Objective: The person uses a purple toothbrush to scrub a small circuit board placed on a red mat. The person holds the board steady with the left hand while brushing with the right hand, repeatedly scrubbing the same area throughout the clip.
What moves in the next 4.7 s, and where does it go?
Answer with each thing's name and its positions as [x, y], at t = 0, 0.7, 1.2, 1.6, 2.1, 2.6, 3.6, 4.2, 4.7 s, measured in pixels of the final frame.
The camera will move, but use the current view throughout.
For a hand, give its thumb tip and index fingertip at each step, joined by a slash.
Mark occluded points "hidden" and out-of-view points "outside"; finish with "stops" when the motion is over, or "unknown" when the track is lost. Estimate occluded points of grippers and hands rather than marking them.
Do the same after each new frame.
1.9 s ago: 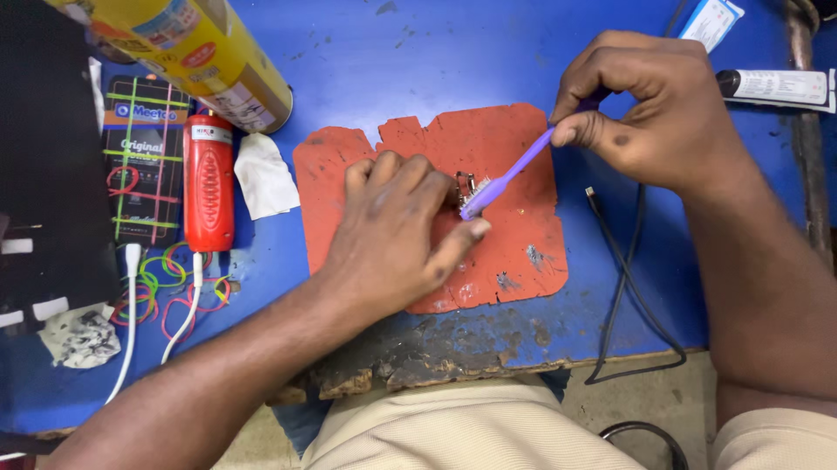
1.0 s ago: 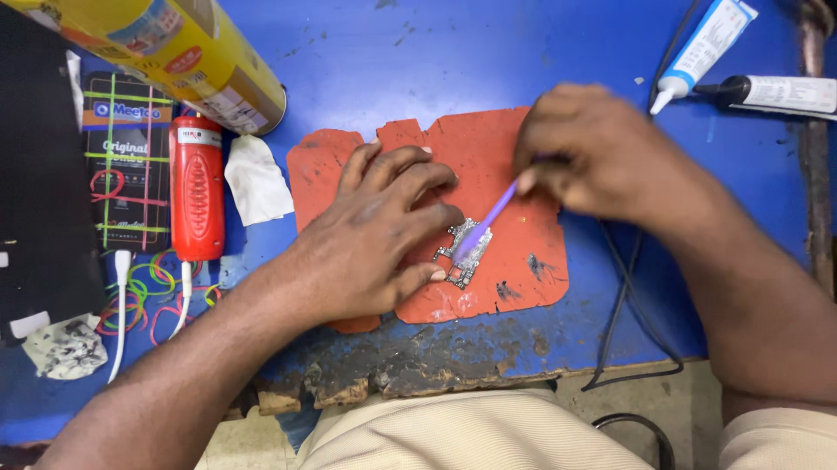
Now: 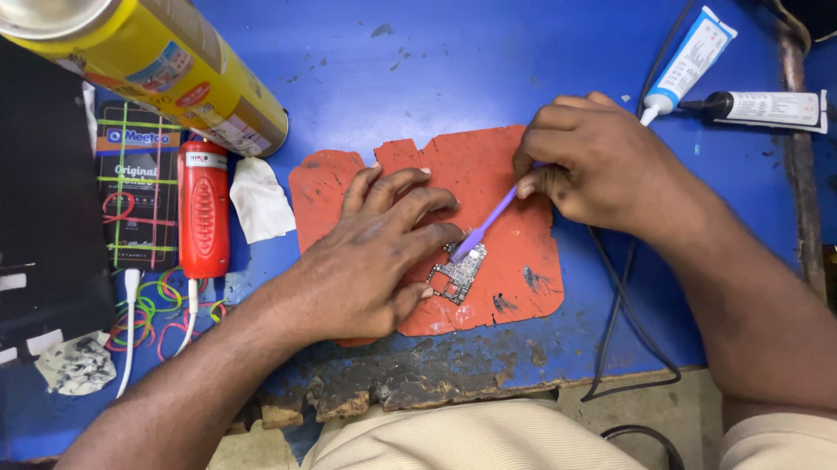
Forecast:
purple toothbrush: [493, 217] [475, 233] [483, 223] [490, 216] [473, 245] [486, 222] [490, 222] [503, 220] [485, 264]
right hand: [517, 191]/[520, 182] [519, 196]/[508, 195] [512, 202]/[508, 187] [515, 196]/[508, 183] [528, 216]/[511, 201] [518, 197]/[509, 185] [521, 200]/[510, 186] [523, 200]/[514, 187] [530, 226]/[521, 216]

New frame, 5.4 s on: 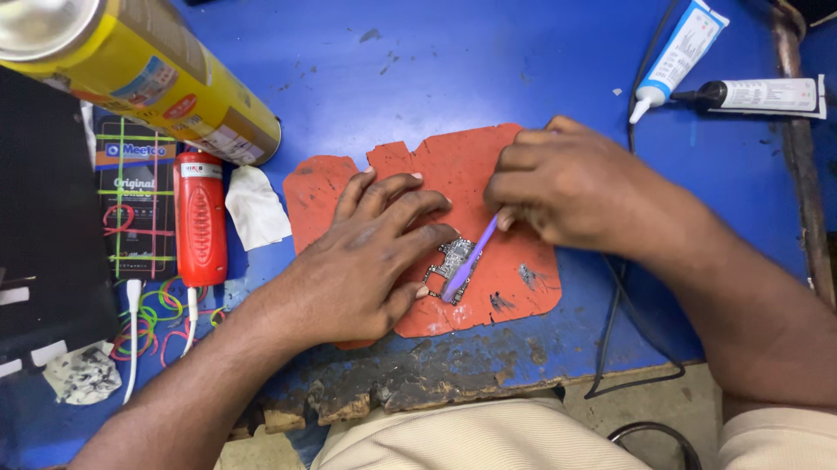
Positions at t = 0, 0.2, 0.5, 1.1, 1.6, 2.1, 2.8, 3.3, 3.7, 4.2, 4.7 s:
purple toothbrush: [477, 249] [481, 230] [479, 225] [476, 226] [478, 231] [477, 233] [472, 243] [488, 221] [498, 212] [470, 254] [480, 234]
right hand: [521, 214]/[513, 202] [518, 198]/[502, 191] [511, 196]/[497, 185] [514, 202]/[499, 190] [521, 210]/[498, 197] [518, 202]/[500, 194] [532, 213]/[509, 201] [516, 197]/[505, 188] [527, 189]/[518, 174] [510, 220]/[505, 208] [511, 209]/[494, 195]

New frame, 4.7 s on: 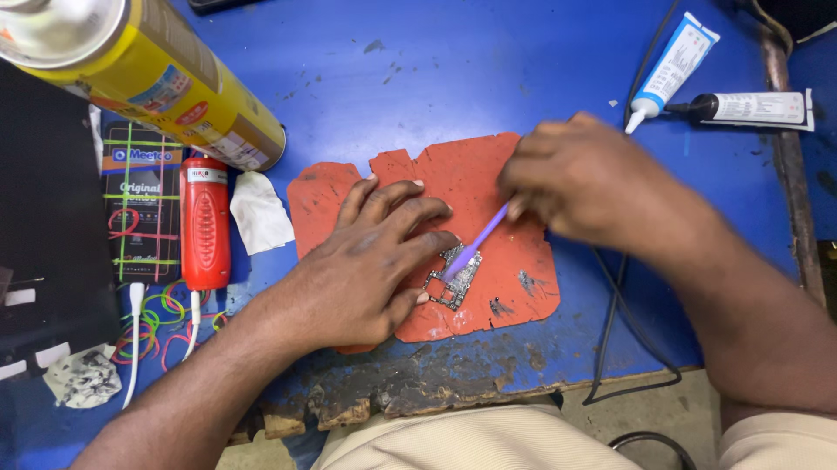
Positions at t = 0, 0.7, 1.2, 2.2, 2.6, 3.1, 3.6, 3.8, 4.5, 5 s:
purple toothbrush: [483, 235] [470, 255] [491, 227] [493, 226] [490, 229] [485, 249] [487, 237] [483, 246] [482, 228] [466, 249]
right hand: [514, 210]/[497, 196] [522, 223]/[501, 209] [515, 208]/[506, 194] [524, 206]/[513, 192] [514, 205]/[504, 192] [531, 225]/[513, 212] [518, 207]/[502, 198] [515, 220]/[502, 212] [515, 207]/[507, 193] [520, 215]/[496, 199]

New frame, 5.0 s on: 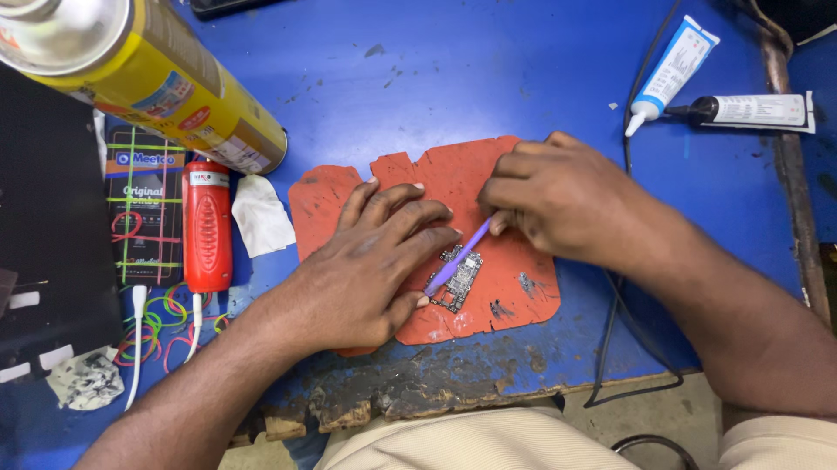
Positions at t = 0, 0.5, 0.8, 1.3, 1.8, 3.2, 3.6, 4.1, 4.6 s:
purple toothbrush: [466, 249] [479, 232] [486, 226] [474, 252] [489, 229] [483, 249] [482, 258] [504, 228] [474, 262]
right hand: [520, 216]/[496, 200] [514, 206]/[498, 198] [513, 203]/[502, 191] [520, 222]/[507, 207] [515, 203]/[502, 193] [530, 217]/[517, 205] [533, 221]/[523, 209] [526, 203]/[516, 190] [518, 223]/[508, 212]

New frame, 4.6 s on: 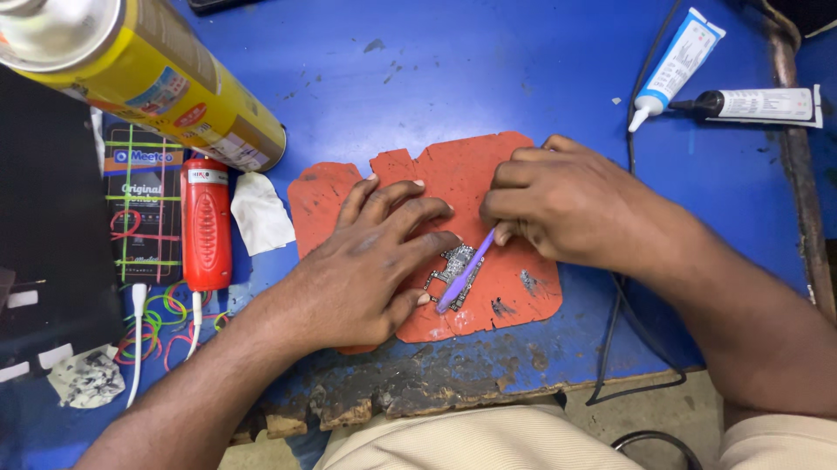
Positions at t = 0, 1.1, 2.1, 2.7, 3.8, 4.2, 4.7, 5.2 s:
purple toothbrush: [473, 262] [483, 224] [487, 220] [497, 214] [485, 238] [478, 256] [503, 220] [480, 265]
right hand: [518, 224]/[508, 212] [513, 203]/[507, 190] [515, 197]/[504, 184] [523, 197]/[515, 185] [526, 206]/[508, 198] [521, 220]/[511, 208] [527, 201]/[517, 187] [515, 227]/[510, 212]

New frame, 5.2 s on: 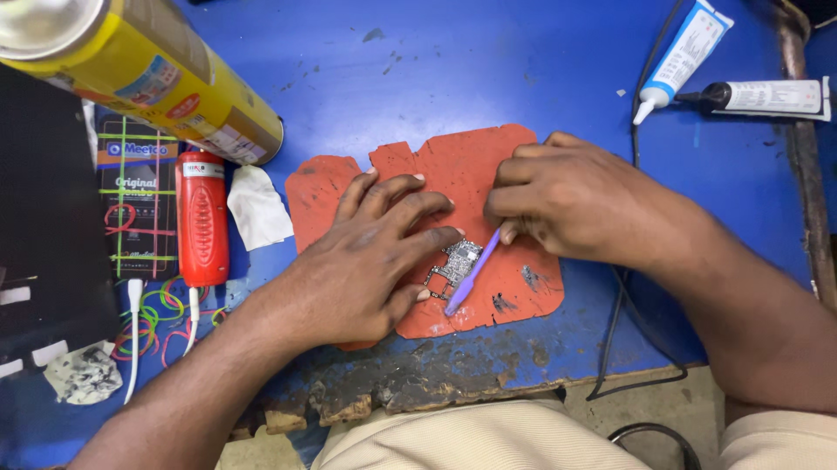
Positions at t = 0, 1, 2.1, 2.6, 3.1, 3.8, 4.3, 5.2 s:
purple toothbrush: [480, 262] [475, 250] [473, 243] [488, 221] [472, 245] [478, 235] [473, 234] [498, 215]
right hand: [515, 225]/[511, 209] [531, 213]/[511, 204] [530, 214]/[509, 200] [515, 200]/[504, 186] [527, 217]/[508, 203] [519, 204]/[498, 197] [527, 202]/[508, 193] [523, 197]/[513, 185]

